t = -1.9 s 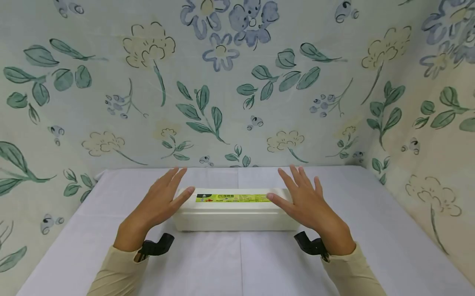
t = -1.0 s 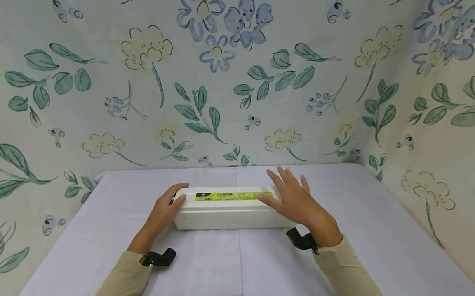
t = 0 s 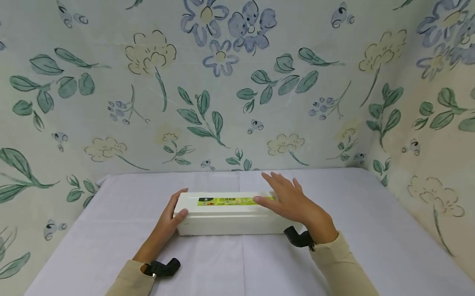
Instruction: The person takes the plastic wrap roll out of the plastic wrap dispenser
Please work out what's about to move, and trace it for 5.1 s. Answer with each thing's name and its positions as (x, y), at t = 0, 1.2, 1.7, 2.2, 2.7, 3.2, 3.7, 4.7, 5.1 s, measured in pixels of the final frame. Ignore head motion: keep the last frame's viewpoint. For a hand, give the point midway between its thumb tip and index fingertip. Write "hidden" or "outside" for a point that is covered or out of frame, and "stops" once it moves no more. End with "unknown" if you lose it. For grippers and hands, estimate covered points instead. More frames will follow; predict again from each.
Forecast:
right hand: (262, 187) (248, 205) stops

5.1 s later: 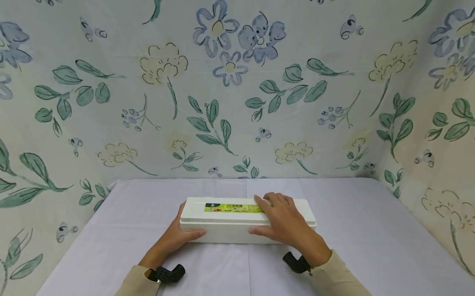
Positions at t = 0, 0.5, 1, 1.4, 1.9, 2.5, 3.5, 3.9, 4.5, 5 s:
white dispenser lid with green label: (248, 210) (249, 209) (253, 205) (257, 203) (262, 199) (269, 196) (277, 193) (281, 192) (289, 189) (294, 188)
right hand: (255, 214) (257, 212) (260, 209) (264, 207) (269, 204) (275, 200) (283, 198) (287, 198) (295, 195) (300, 194)

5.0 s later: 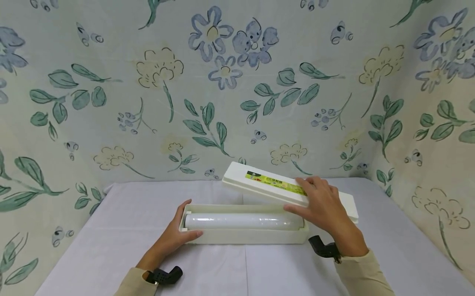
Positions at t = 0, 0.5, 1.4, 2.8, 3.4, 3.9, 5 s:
white dispenser lid with green label: (289, 188) (293, 188) (301, 187) (318, 186) (320, 188) (323, 189) (328, 194)
right hand: (294, 194) (298, 193) (306, 191) (321, 190) (322, 192) (325, 192) (330, 197)

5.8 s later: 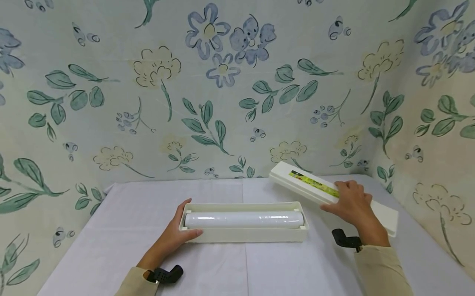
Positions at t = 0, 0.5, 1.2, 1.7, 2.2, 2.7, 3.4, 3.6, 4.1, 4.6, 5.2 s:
white dispenser lid with green label: (333, 194) (338, 194) (343, 194) (347, 197) (351, 201) (356, 203) (361, 205) (363, 206) (364, 207) (365, 209) (363, 211)
right hand: (333, 196) (338, 196) (342, 195) (347, 199) (351, 204) (355, 204) (360, 207) (362, 208) (364, 209) (365, 211) (364, 213)

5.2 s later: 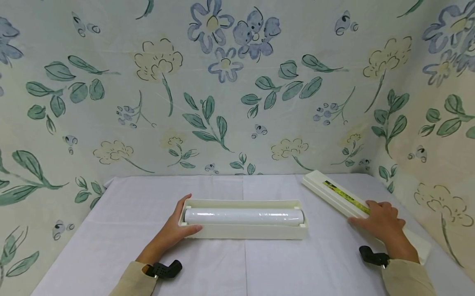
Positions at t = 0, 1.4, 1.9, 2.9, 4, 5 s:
right hand: (365, 213) (365, 215) (365, 216) (365, 216) (364, 209) (357, 201)

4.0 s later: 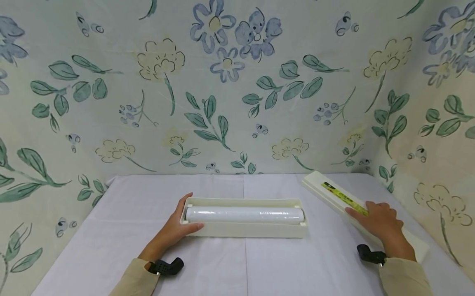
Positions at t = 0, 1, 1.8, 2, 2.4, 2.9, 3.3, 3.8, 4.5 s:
right hand: (364, 208) (357, 201) (346, 195) (340, 195) (332, 194) (323, 194) (317, 195) (309, 199) (298, 207)

